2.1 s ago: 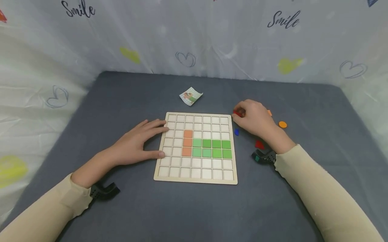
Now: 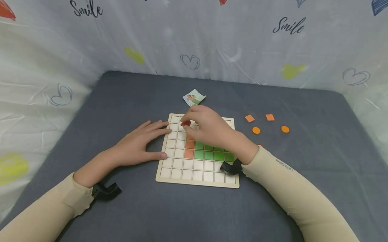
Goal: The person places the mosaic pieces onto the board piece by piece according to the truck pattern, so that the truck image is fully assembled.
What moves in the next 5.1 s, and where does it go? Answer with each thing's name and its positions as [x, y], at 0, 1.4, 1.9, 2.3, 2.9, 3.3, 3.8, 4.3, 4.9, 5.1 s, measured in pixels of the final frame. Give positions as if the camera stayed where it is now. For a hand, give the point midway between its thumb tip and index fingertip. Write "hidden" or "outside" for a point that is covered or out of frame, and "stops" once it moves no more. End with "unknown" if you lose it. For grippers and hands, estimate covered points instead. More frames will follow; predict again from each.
red quarter-circle tile: [186, 124] [180, 136] stops
right hand: [182, 127] [178, 138] [183, 137] [202, 137] [231, 140] [247, 142] [257, 147] stops

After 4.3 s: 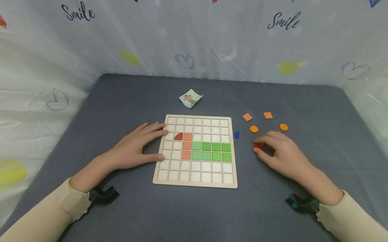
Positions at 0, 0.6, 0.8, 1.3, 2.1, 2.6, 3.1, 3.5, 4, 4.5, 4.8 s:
red quarter-circle tile: [259, 146] [257, 145] [257, 145] [249, 144] [227, 136] [210, 131] [184, 128] [167, 134] [165, 139] [166, 144] [167, 145]
right hand: [253, 148] [256, 147] [255, 146] [249, 146] [225, 138] [208, 134] [182, 130] [166, 135] [162, 139] [164, 145] [165, 146]

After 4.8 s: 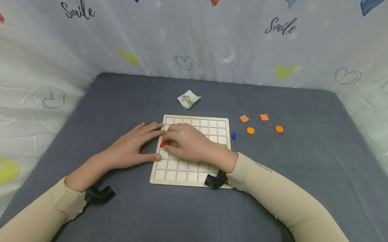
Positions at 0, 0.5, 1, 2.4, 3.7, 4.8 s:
right hand: [162, 146] [163, 146] [163, 146] [193, 137] [232, 134] [232, 136]

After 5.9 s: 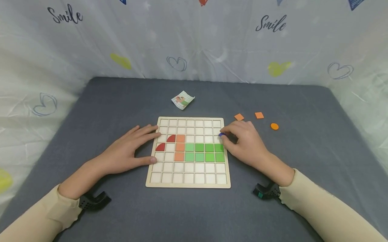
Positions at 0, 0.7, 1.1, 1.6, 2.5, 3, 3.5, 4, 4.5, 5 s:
blue semicircle tile: [221, 134] [199, 142] [184, 147] [171, 149] stops
right hand: [220, 136] [198, 145] [182, 149] [169, 151] [166, 152] [172, 147] [200, 128] [225, 118] [236, 113] [238, 117]

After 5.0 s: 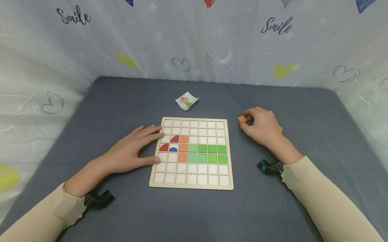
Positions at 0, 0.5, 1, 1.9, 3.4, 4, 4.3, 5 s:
orange square tile: [243, 119] [241, 119] [237, 120] [220, 129] [175, 157] stops
right hand: [241, 119] [241, 119] [237, 120] [218, 130] [174, 159] [171, 158] [171, 158] [175, 157]

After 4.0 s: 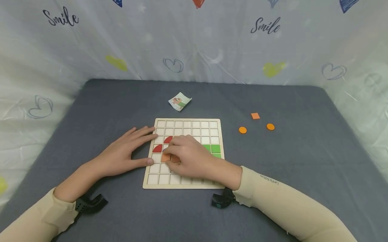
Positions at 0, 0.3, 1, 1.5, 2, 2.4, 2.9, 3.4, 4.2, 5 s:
orange square tile: [255, 116] [255, 116] [255, 116] [255, 116] [255, 116] [255, 116] [255, 116] [255, 116] [256, 117] [239, 122]
right hand: [165, 160] [165, 159] [169, 158] [180, 153] [196, 147] [213, 138] [235, 124] [254, 115] [255, 118] [238, 123]

